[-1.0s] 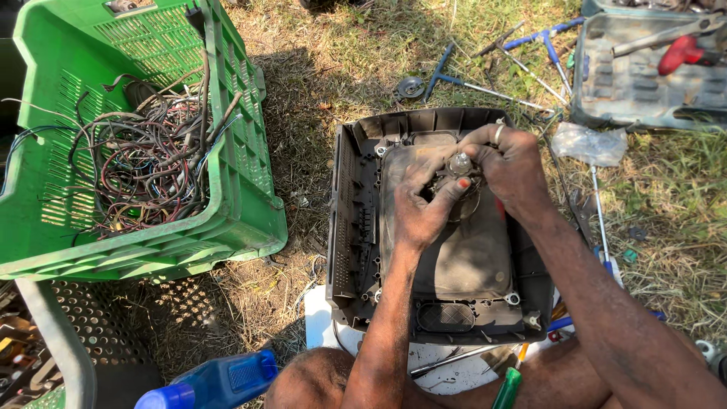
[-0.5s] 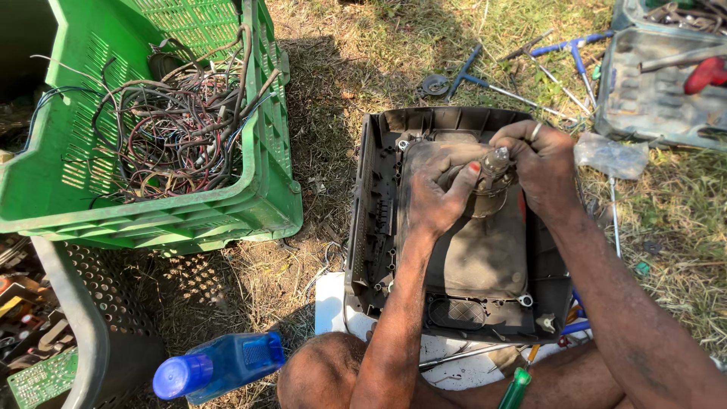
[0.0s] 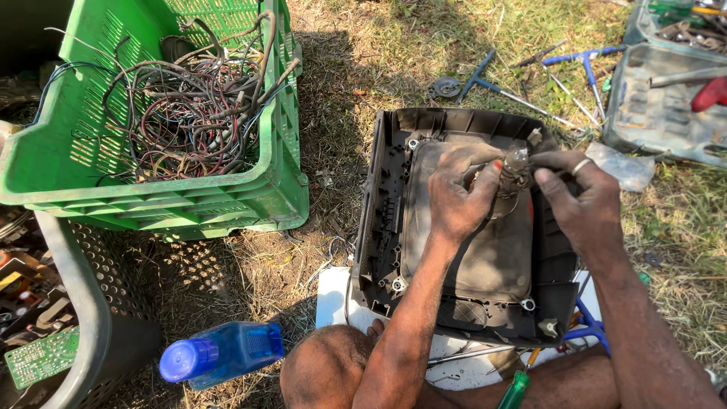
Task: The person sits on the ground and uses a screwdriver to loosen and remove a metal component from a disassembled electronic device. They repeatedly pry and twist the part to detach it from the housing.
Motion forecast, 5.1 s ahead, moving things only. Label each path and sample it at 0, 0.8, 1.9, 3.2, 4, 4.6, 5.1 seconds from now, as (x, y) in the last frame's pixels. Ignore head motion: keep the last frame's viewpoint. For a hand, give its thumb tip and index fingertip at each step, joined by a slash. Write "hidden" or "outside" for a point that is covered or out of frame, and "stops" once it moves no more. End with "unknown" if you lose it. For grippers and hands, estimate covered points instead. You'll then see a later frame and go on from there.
round deflection yoke on CRT neck: (510, 180) (509, 182) (506, 188) (506, 192) (530, 210) stops
left hand: (497, 164)/(499, 154) (496, 168)/(501, 157) (504, 170)/(501, 163) (496, 166)/(484, 176) outside/(578, 344) outside/(622, 380) outside/(657, 376)
right hand: (541, 171)/(538, 162) (534, 168)/(534, 168) (532, 163)/(527, 182) (633, 264)/(619, 289) outside (689, 373)/(646, 327) (687, 314)/(649, 267)

